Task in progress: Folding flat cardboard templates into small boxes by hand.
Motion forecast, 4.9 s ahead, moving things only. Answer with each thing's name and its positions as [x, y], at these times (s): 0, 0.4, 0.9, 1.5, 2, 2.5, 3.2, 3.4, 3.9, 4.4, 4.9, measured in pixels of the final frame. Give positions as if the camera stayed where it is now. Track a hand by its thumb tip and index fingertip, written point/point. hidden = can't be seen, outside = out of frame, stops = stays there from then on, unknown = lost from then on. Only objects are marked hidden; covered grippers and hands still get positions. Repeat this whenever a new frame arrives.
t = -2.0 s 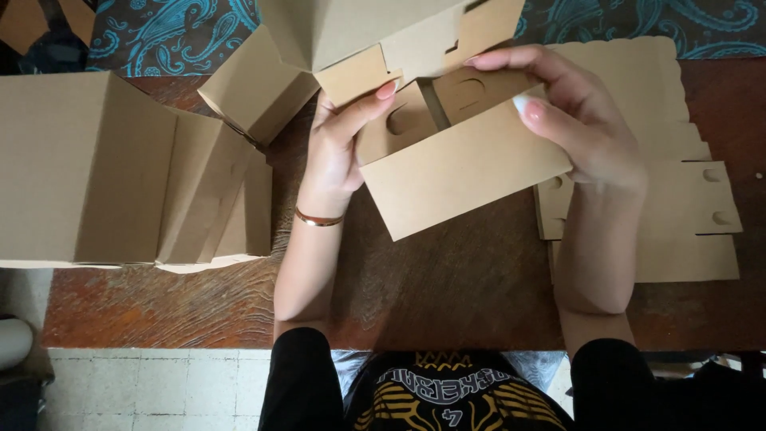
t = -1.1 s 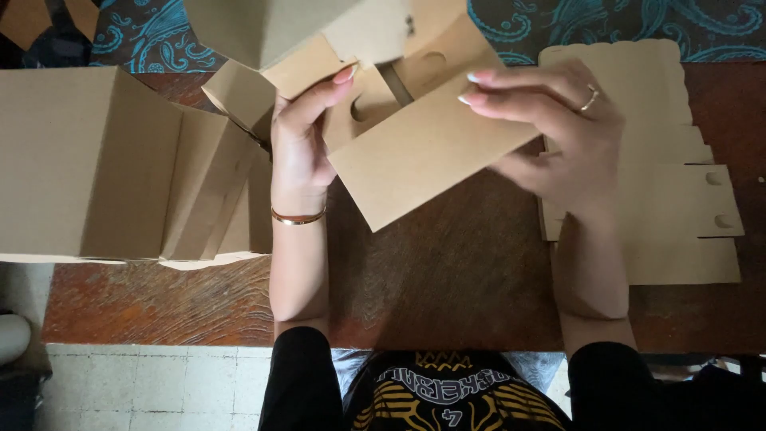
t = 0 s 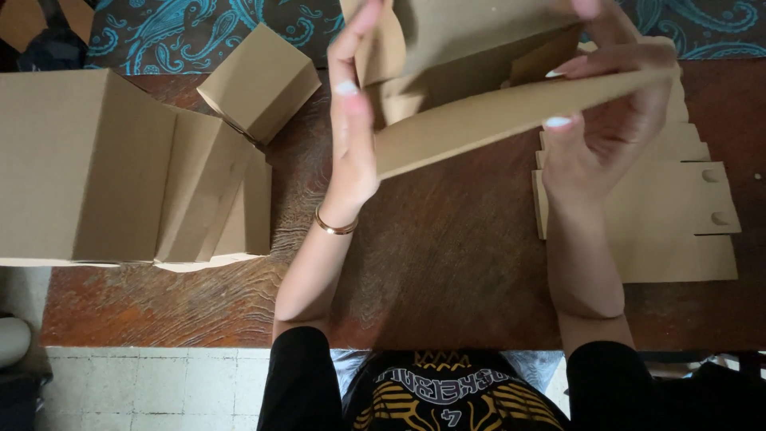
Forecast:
brown cardboard box template: [485, 74] [477, 73] [469, 80] [476, 79] [493, 69] [531, 66] [523, 68] [504, 72] [471, 112] [476, 136] [472, 158]
left hand: [350, 100]/[375, 13] [429, 98]/[421, 49] [407, 87]/outside [435, 100]/[381, 30] [477, 152]/[401, 39] [477, 142]/[458, 88] [469, 136]/[448, 78] [458, 122]/[428, 55] [452, 139]/[362, 8] [425, 125]/[389, 26] [387, 130]/[379, 100]
right hand: [562, 107]/[577, 73] [524, 56]/[584, 42] [522, 72]/[528, 41] [553, 44]/outside [608, 27]/[587, 36] [613, 37]/outside [633, 32]/outside [611, 20]/[593, 19] [511, 112]/outside [540, 107]/[580, 12] [585, 72]/[551, 66]

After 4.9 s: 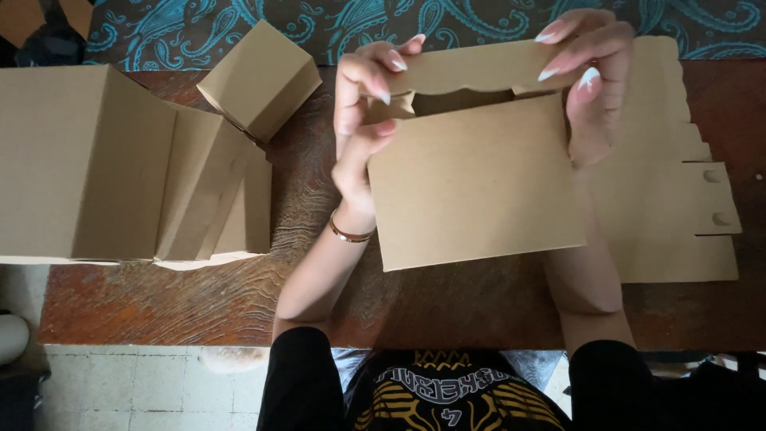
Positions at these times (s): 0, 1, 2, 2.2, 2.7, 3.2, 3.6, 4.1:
brown cardboard box template: [476, 156] [452, 137] [462, 144] [443, 143] [456, 133] [474, 133] [469, 147] [465, 154]
left hand: [391, 127]/[383, 96] [417, 78]/[415, 71] [447, 113]/[422, 46] [406, 83]/[383, 39] [356, 64]/[328, 4] [362, 60]/[324, 44] [447, 100]/[434, 64] [435, 90]/[430, 71]
right hand: [592, 70]/[556, 64] [510, 68]/[526, 65] [563, 70]/[549, 41] [461, 116]/[552, 5] [576, 37]/outside [570, 31]/[578, 38] [511, 66]/[516, 70] [510, 68]/[519, 84]

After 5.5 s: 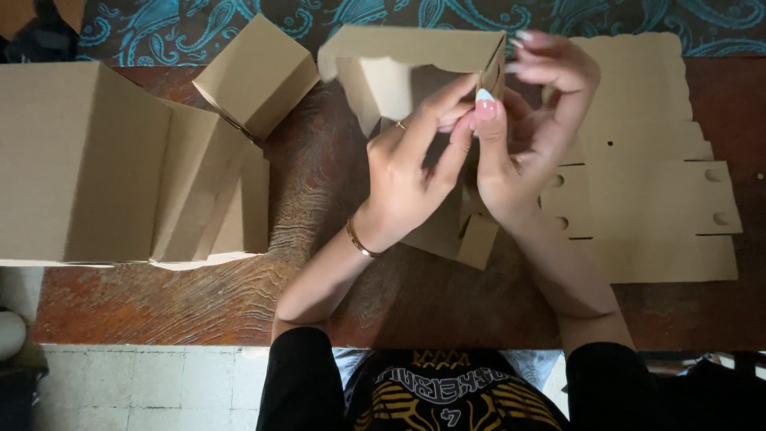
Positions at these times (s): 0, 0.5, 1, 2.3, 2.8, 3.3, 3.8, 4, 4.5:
brown cardboard box template: [431, 120] [500, 100] [466, 94] [466, 132] [438, 145] [455, 143] [477, 135] [481, 135] [493, 117]
left hand: [469, 119]/[466, 79] [438, 90]/[402, 37] [451, 94]/[386, 23] [453, 103]/[462, 61] [448, 102]/[411, 80] [414, 82]/[417, 92] [445, 106]/[453, 93] [457, 114]/[465, 96] [466, 118]/[459, 97]
right hand: [490, 92]/[522, 68] [663, 11]/outside [619, 48]/[681, 25] [497, 73]/[499, 56] [484, 84]/[481, 72] [479, 92]/[484, 67] [497, 89]/[496, 72] [506, 95]/[505, 73] [500, 106]/[506, 80]

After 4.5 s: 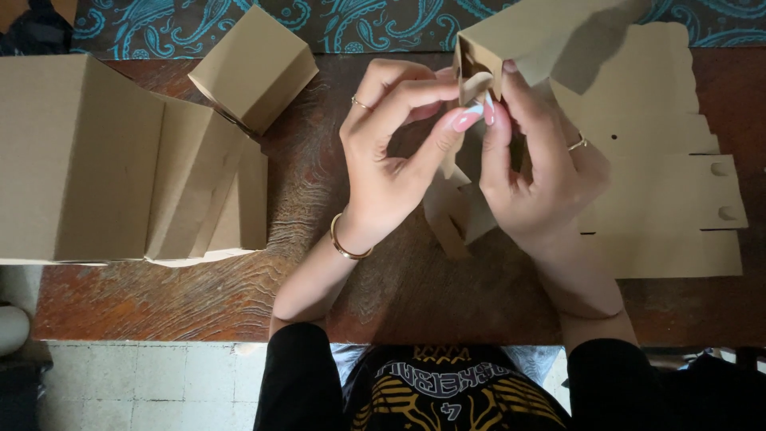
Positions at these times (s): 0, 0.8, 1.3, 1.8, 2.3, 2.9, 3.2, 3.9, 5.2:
brown cardboard box template: [497, 114] [501, 114] [503, 109] [492, 109] [407, 54] [430, 80] [456, 73] [421, 98] [429, 76]
left hand: [469, 115]/[462, 93] [475, 126]/[459, 99] [461, 110]/[453, 91] [464, 112]/[434, 36] [292, 26]/outside [275, 16]/outside [364, 30]/outside [383, 58]/[397, 24] [394, 61]/[423, 52]
right hand: [503, 102]/[511, 75] [505, 112]/[508, 84] [494, 118]/[497, 81] [487, 133]/[464, 94] [536, 108]/outside [567, 84]/[556, 29] [590, 117]/[593, 10] [520, 85]/[493, 80] [515, 86]/[533, 108]

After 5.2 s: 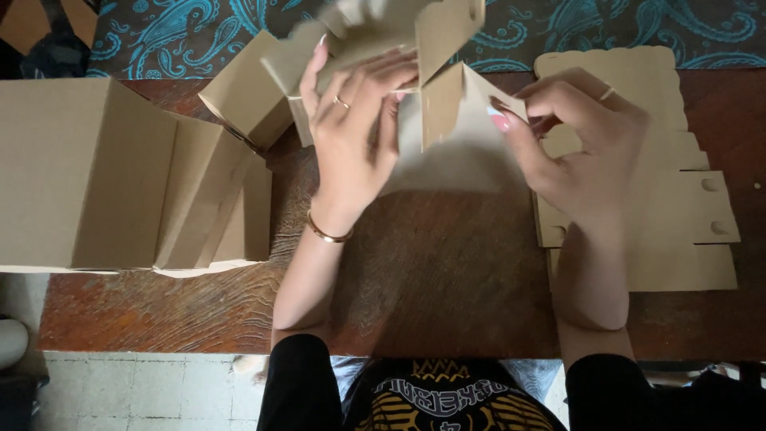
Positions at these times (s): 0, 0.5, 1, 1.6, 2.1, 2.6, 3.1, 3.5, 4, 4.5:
brown cardboard box template: [425, 96] [448, 103] [436, 101] [419, 84] [419, 93] [416, 93] [415, 92] [411, 90] [399, 95] [393, 93]
left hand: [393, 83]/[419, 75] [482, 155]/[452, 76] [482, 158]/[448, 81] [439, 122]/[439, 86] [451, 132]/[446, 81] [447, 138]/[438, 78] [458, 136]/[452, 86] [455, 138]/[460, 88] [466, 144]/[465, 87] [461, 136]/[460, 80]
right hand: [506, 105]/[522, 125] [493, 102]/[512, 130] [476, 113]/[493, 144] [483, 102]/[503, 139] [488, 94]/[501, 125] [486, 98]/[500, 129] [489, 97]/[505, 131] [492, 103]/[505, 136] [499, 107]/[501, 129] [490, 109]/[508, 66]

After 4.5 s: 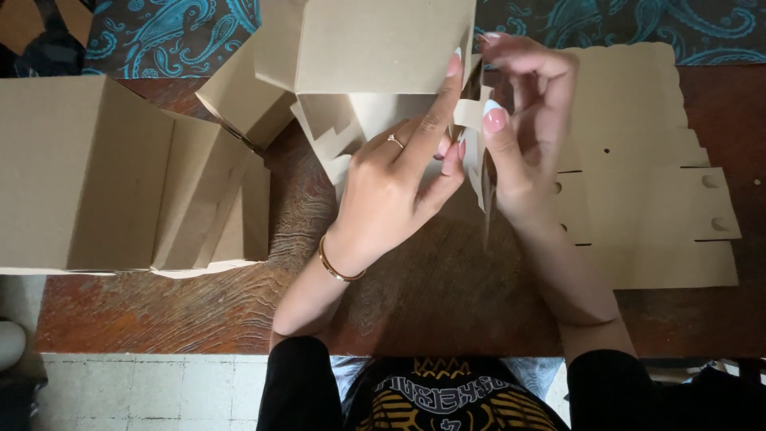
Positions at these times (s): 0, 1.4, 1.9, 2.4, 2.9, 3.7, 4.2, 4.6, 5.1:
brown cardboard box template: [389, 96] [379, 106] [438, 87] [513, 98] [449, 70] [462, 89] [463, 101] [464, 108] [466, 111]
left hand: [458, 138]/[456, 83] [461, 137]/[451, 124] [493, 160]/[476, 105] [399, 138]/[355, 20] [455, 117]/[339, 20] [426, 121]/[436, 117] [447, 118]/[440, 121] [453, 135]/[444, 138] [455, 141]/[437, 123]
right hand: [487, 112]/[505, 68] [492, 137]/[517, 78] [538, 93]/[596, 62] [658, 55]/outside [537, 104]/[502, 100] [477, 101]/[477, 114] [481, 102]/[486, 126] [481, 119]/[489, 126] [488, 128]/[478, 125]

